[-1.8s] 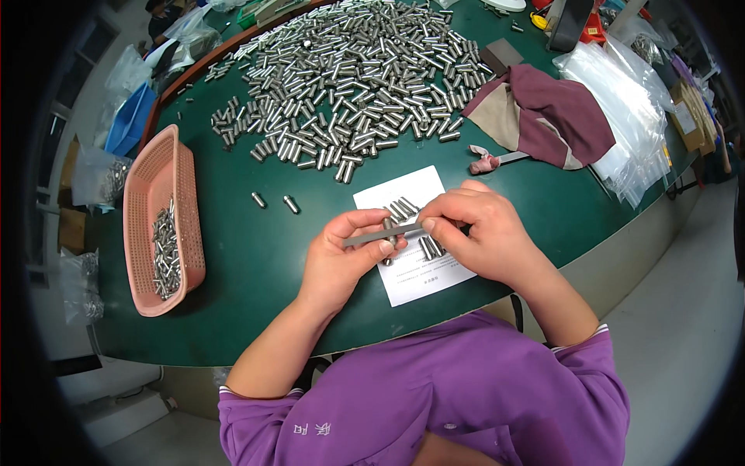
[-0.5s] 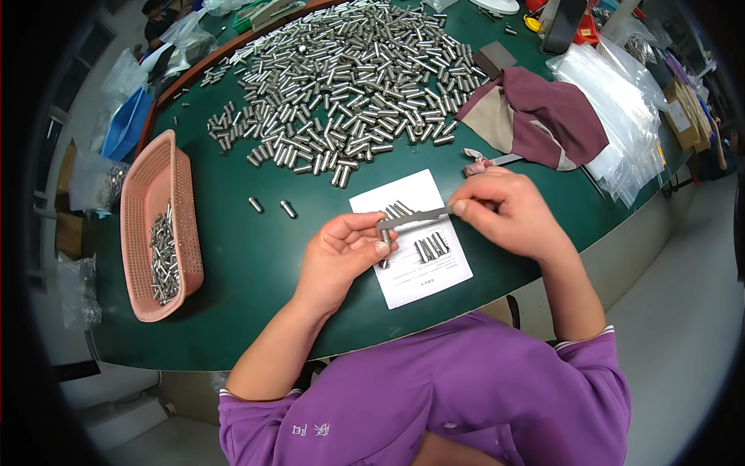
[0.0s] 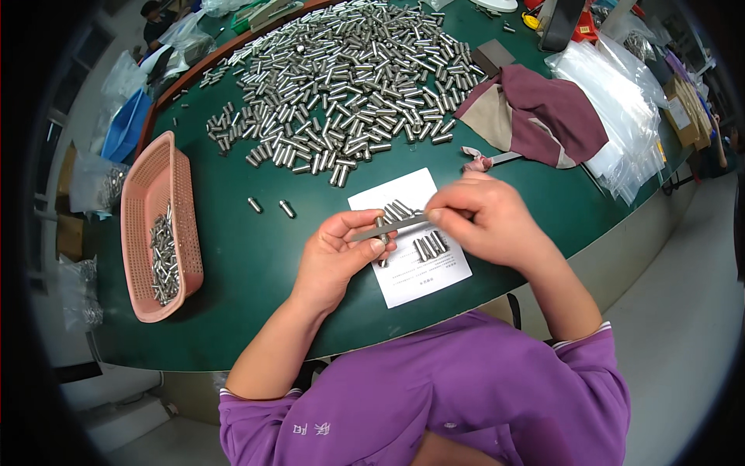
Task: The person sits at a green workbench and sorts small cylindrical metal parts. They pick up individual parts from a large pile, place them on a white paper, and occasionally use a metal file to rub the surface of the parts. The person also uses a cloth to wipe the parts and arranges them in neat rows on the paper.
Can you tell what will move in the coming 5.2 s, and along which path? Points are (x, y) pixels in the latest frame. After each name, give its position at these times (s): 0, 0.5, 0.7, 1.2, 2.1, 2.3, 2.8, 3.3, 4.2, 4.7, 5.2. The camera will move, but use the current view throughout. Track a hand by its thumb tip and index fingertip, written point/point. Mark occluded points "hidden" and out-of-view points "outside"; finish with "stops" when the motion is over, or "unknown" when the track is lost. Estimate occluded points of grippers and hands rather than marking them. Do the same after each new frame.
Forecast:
flat metal file with red handle: (424, 218) (502, 182) (485, 195) (498, 198) stops
small steel cylindrical pin: (382, 231) (352, 222) (364, 249) (394, 246) (396, 274) (393, 274) (377, 268) (387, 275) (412, 277) stops
small steel cylindrical pin: (383, 259) (383, 259) (383, 259) (410, 252) (406, 273) (402, 273) (384, 269) (395, 273) (421, 273) stops
bunch of small steel pins: (431, 246) (431, 246) (431, 246) (424, 243) (424, 269) (421, 269) (404, 271) (415, 272) (438, 264) stops
left hand: (379, 242)/(380, 215) (353, 238)/(349, 207) (358, 262)/(361, 235) (405, 259)/(403, 234) (404, 293)/(398, 230) (395, 295)/(385, 229) (357, 279)/(358, 223) (367, 288)/(372, 229) (423, 299)/(412, 221) stops
right hand: (437, 215)/(437, 214) (511, 191)/(509, 181) (478, 226)/(480, 206) (430, 255)/(423, 230) (443, 280)/(433, 252) (444, 282)/(431, 250) (446, 266)/(433, 250) (453, 260)/(442, 245) (464, 270)/(450, 239) (467, 271)/(453, 250) (460, 273)/(444, 242)

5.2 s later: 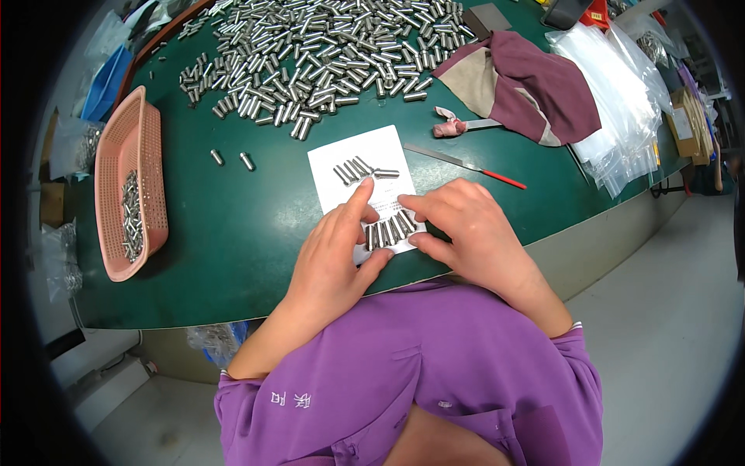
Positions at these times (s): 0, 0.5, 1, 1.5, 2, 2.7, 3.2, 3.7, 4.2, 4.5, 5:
small steel cylindrical pin: (369, 238) (378, 237) (380, 237) (370, 238) (358, 234) (356, 237) (353, 229) (367, 236) (365, 236) (365, 239) (335, 238)
small steel cylindrical pin: (376, 235) (385, 233) (387, 233) (377, 235) (367, 232) (366, 234) (363, 228) (363, 228) (357, 230) hidden hidden
bunch of small steel pins: (397, 228) (405, 225) (407, 224) (397, 228) (386, 228) (385, 238) (387, 226) stops
left hand: (381, 258)/(370, 180) (392, 255)/(376, 173) (390, 258)/(374, 173) (375, 259)/(362, 182) (370, 249)/(370, 221) (372, 245)/(366, 197) (356, 246)/(359, 186) (357, 251)/(358, 186) (363, 246)/(364, 203) (357, 246)/(361, 199) (331, 247)/(340, 215)
right hand: (420, 239)/(406, 205) (427, 236)/(412, 197) (431, 233)/(415, 193) (423, 240)/(406, 202) (399, 241)/(392, 216) (391, 246)/(392, 230) (395, 239)/(386, 214) stops

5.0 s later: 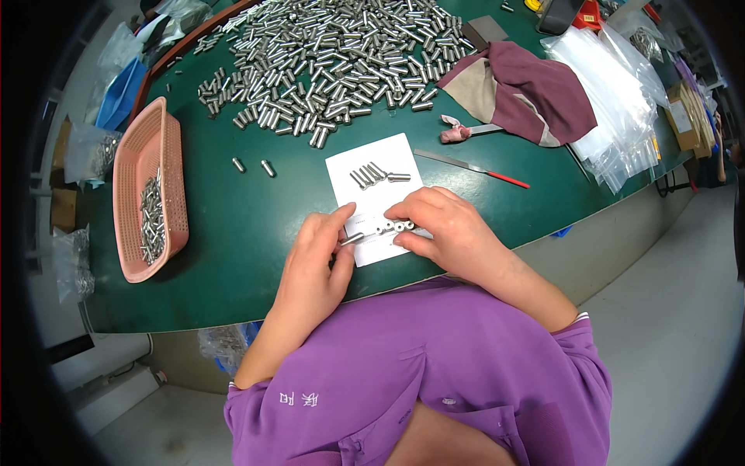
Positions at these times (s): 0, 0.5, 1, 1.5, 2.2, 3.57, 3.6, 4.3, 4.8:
small steel cylindrical pin: (352, 239) (369, 231) hidden hidden hidden hidden hidden hidden hidden
bunch of small steel pins: (396, 226) (397, 226) (396, 227) (392, 228) (379, 230) hidden hidden hidden hidden
left hand: (348, 247)/(356, 217) (363, 241)/(363, 218) (379, 243)/(380, 201) (369, 243)/(360, 225) (366, 238)/(359, 228) (363, 238)/(367, 226) (363, 238)/(367, 226) (364, 238)/(367, 226) (361, 244)/(368, 230)
right hand: (403, 241)/(395, 218) (404, 241)/(399, 216) (403, 239)/(402, 221) (396, 245)/(390, 223) (386, 249)/(377, 223) (395, 248)/(392, 224) (394, 249)/(391, 226) (394, 257)/(399, 244) (400, 249)/(380, 238)

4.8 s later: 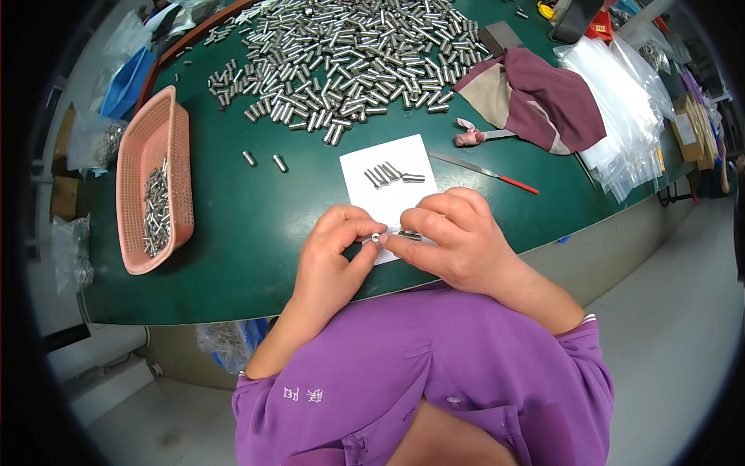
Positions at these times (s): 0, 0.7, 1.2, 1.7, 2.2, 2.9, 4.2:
bunch of small steel pins: hidden (413, 229) (413, 229) (413, 229) (416, 227) (433, 204) (411, 207)
left hand: (372, 243)/(379, 230) (368, 240)/(370, 226) (384, 237)/(386, 221) (390, 233)/(392, 222) (403, 237)/(405, 221) (376, 215)/(378, 206) (373, 217)/(385, 199)
right hand: (413, 250)/(394, 238) (435, 253)/(439, 243) (429, 257)/(432, 253) (462, 236)/(469, 230) (434, 241)/(433, 221) (438, 215)/(435, 195) (421, 210)/(410, 195)

